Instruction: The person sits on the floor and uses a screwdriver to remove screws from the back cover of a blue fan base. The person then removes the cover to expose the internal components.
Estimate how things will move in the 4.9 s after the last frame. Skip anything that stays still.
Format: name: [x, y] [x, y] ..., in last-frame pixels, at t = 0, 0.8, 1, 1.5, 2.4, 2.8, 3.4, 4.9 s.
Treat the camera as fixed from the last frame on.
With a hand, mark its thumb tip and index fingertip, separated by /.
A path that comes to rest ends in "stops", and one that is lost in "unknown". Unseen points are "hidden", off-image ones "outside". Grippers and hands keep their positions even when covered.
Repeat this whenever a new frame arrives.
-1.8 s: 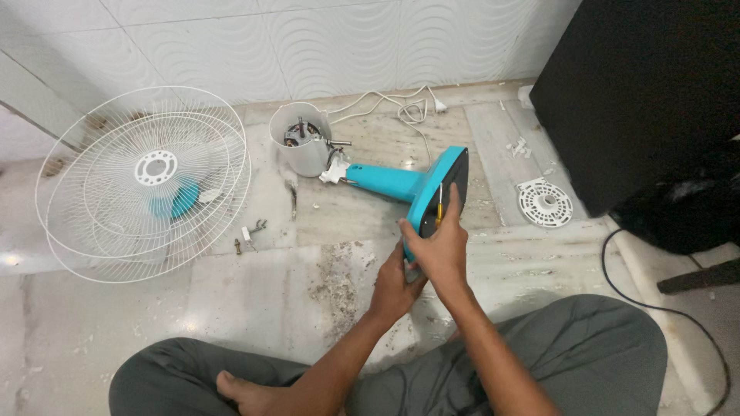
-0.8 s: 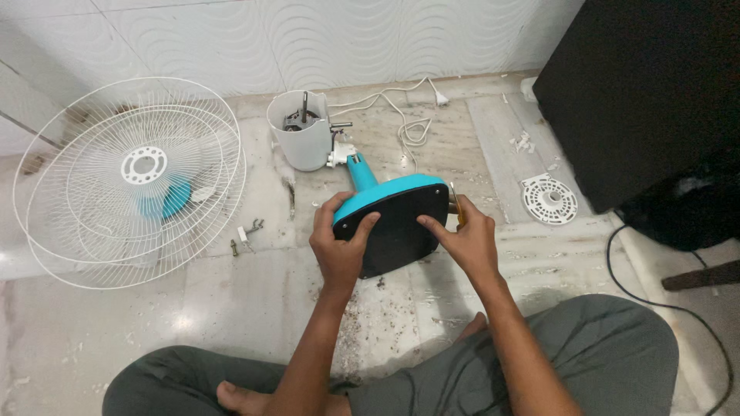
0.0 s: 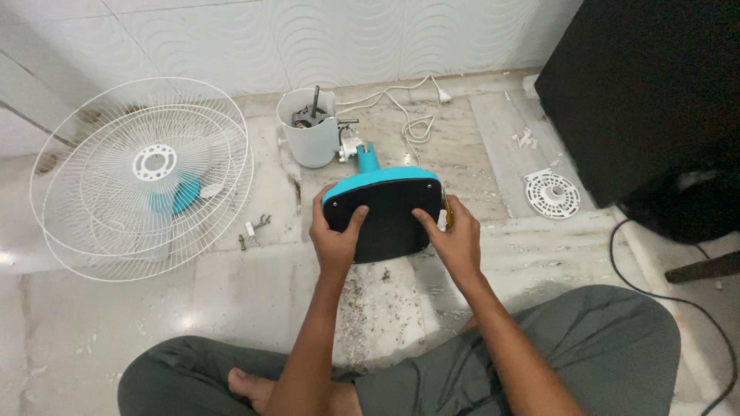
blue fan base with black cover: [384, 215] [380, 213] [381, 213] [381, 215] [377, 221] [377, 230] stops
yellow-handled screwdriver: [447, 208] [442, 220] [443, 220] [448, 222] [442, 215] [432, 223] stops
left hand: [365, 207]/[338, 187] [355, 219]/[346, 215] [355, 220]/[346, 218] [358, 228]/[337, 208] [421, 191]/[407, 167] [423, 201]/[410, 178] [418, 199]/[408, 175] [410, 201]/[409, 173]
right hand: [414, 208]/[434, 199] [416, 217]/[425, 210] [417, 218]/[427, 210] [425, 219]/[440, 205] [433, 222]/[444, 188] [423, 227]/[430, 192] [428, 224]/[434, 196] [428, 231]/[428, 208]

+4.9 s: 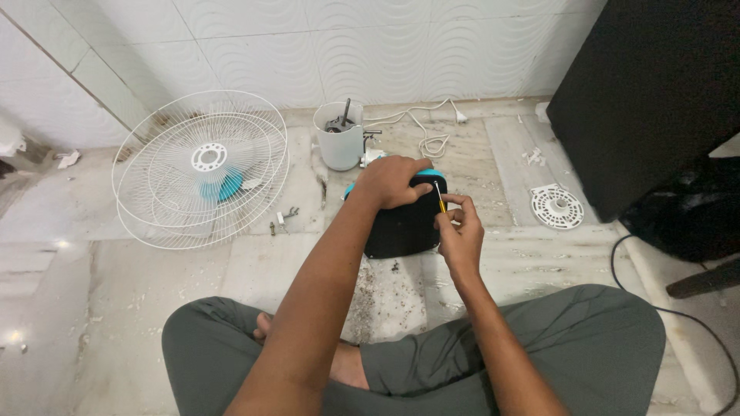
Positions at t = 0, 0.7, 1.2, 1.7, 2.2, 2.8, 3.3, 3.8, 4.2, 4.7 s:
right hand: [441, 217]/[442, 198] [441, 218]/[442, 198] [447, 209]/[432, 202] [445, 206]/[434, 201] [439, 207]/[431, 201] [441, 215]/[439, 209] [452, 201]/[439, 198] [442, 205]/[435, 195] stops

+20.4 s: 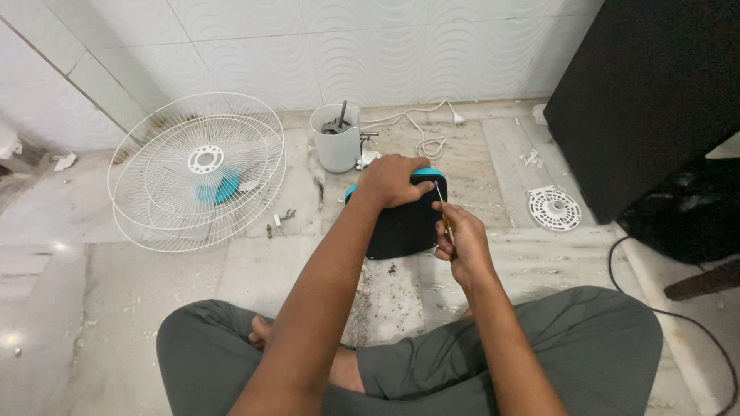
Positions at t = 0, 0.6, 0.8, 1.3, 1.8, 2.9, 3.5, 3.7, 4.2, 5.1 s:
yellow-handled screwdriver: [444, 211] [446, 210] [469, 203] [460, 193] [455, 194] [459, 205] [534, 215] [529, 217] [529, 221] [525, 216]
left hand: [430, 188]/[427, 166] [430, 188]/[427, 167] [430, 189]/[428, 167] [428, 188]/[427, 167] [428, 189]/[427, 166] [429, 191]/[427, 166] [430, 189]/[428, 166] [429, 189]/[426, 168] [429, 190]/[426, 168] [385, 208]/[348, 182]
right hand: [446, 206]/[435, 208] [434, 213]/[439, 213] [441, 199]/[443, 198] [435, 184]/[444, 183] [439, 186]/[444, 183] [442, 197]/[448, 192] [518, 227]/[525, 222] [516, 228]/[522, 225] [521, 231]/[530, 228] [519, 221]/[527, 219]

